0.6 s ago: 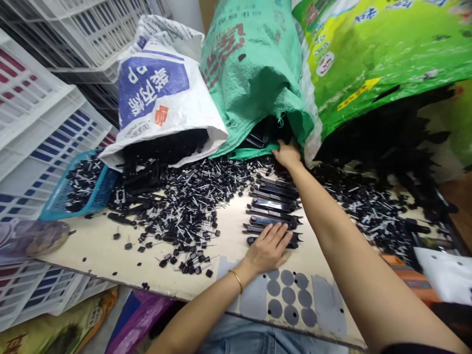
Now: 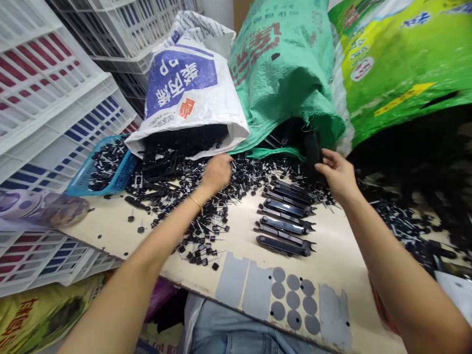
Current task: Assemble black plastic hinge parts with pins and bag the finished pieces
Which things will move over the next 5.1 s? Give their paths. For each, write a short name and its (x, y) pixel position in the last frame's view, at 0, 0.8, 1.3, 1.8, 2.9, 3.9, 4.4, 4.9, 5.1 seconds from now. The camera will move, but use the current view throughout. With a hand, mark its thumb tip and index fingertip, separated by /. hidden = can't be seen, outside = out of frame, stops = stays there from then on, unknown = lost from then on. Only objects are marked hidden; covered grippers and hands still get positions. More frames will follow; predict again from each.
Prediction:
black plastic channel piece: (312, 150) (294, 296) (297, 299) (293, 302) (289, 302) (278, 308) (279, 309) (278, 308) (277, 306)
short black plastic hinge arm: hidden (249, 275) (269, 289) (270, 287) (277, 289) (260, 277) stops
left hand: (226, 167)/(232, 162) (257, 279)/(260, 269) (275, 289)/(275, 276) (276, 286)/(278, 274) (280, 282)/(284, 274) (266, 276)/(273, 268) (262, 274)/(271, 266) stops
right hand: (313, 165)/(319, 151) (308, 308)/(309, 311) (299, 308)/(299, 301) (290, 307)/(287, 282) (285, 308)/(285, 278) (329, 259)/(324, 246) (353, 176)/(358, 165) unknown

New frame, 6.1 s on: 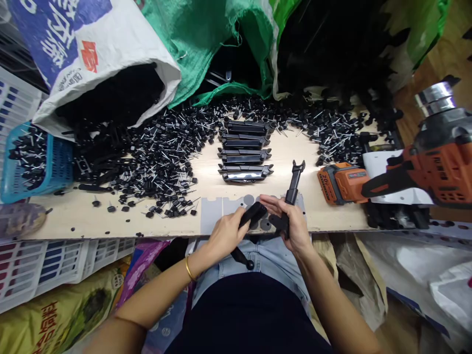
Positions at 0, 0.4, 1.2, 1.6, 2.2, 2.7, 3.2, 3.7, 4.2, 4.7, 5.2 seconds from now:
black plastic channel piece: (252, 214) (252, 220) (262, 229) (264, 223) (249, 206) (253, 206) (244, 195) (244, 195) (243, 195) (244, 195) (247, 196)
short black plastic hinge arm: (243, 259) (252, 267) hidden hidden (227, 233) (230, 230) (226, 206) (226, 206) (225, 206) (225, 207) (229, 208)
long forked black plastic arm: (292, 192) (283, 189) (285, 197) (294, 198) (282, 202) (283, 203) (283, 205) stops
black-headed metal pin: hidden hidden hidden hidden (309, 131) (314, 145) (300, 186) (273, 193) (262, 199) (264, 198) hidden
black-headed metal pin: hidden hidden hidden hidden hidden hidden hidden (199, 180) (217, 184) (221, 189) hidden
left hand: (246, 220)/(245, 220) (245, 228)/(246, 224) (245, 236)/(250, 237) (247, 226)/(251, 226) (245, 209)/(247, 200) (248, 207)/(250, 199) (210, 181)/(213, 179) (203, 182)/(201, 178) (221, 186)/(218, 182) (224, 192)/(223, 190) (223, 195)/(226, 189)
right hand: (279, 200)/(269, 202) (269, 197)/(261, 207) (272, 203)/(272, 217) (279, 199)/(277, 209) (301, 136)/(304, 131) (306, 144)/(305, 139) (299, 186)/(303, 183) (275, 192)/(277, 190) (269, 197)/(264, 197) (274, 212)/(262, 198) (278, 210)/(265, 196)

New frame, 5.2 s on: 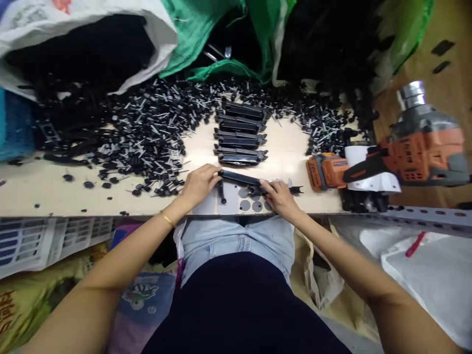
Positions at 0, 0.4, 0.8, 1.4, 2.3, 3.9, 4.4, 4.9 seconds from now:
black plastic channel piece: (240, 179) (240, 175) (229, 176) (221, 177) (246, 189) (261, 206) (244, 175) (245, 161)
short black plastic hinge arm: (222, 190) (223, 183) (217, 183) (220, 193) (220, 208) (232, 194) hidden hidden
long forked black plastic arm: (276, 190) (275, 187) (269, 185) (263, 186) (286, 196) (278, 207) (256, 176) (252, 162)
orange cordless impact driver: (380, 164) (380, 164) (380, 164) (380, 164) (380, 164) (380, 164) (374, 158) (346, 110)
left hand: (218, 175)/(221, 170) (224, 188)/(213, 170) (218, 189)/(211, 172) (221, 183)/(216, 169) (236, 219)/(250, 175) (274, 211)/(274, 188) (256, 181)/(262, 175) (274, 122)/(262, 97)
right hand: (268, 193)/(258, 178) (267, 190)/(258, 175) (239, 183)/(226, 164) (232, 182)/(215, 169) (262, 199)/(261, 193) (287, 201)/(272, 193) (358, 160)/(367, 136) (316, 117)/(315, 118)

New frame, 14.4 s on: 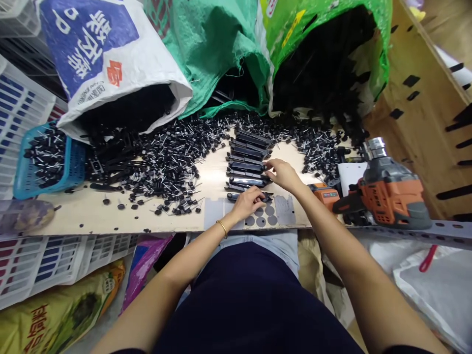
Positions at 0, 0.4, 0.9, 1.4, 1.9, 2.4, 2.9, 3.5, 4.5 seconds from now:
black plastic channel piece: (246, 198) (246, 197) (250, 195) (264, 218) (259, 229) (260, 214) (264, 205) (257, 213) (235, 204)
left hand: (264, 203)/(264, 200) (264, 202)/(264, 200) (247, 207)/(249, 202) (270, 239)/(274, 215) (268, 237)/(267, 235) (266, 230)/(264, 210) (266, 221)/(267, 193) (259, 229)/(257, 207) (257, 202)/(251, 180)
right hand: (267, 172)/(264, 167) (268, 171)/(265, 168) (265, 202)/(263, 205) (287, 219)/(281, 213) (275, 218)/(273, 214) (272, 200)/(278, 214) (274, 199)/(276, 206) (266, 206)/(264, 219) (263, 179)/(267, 178)

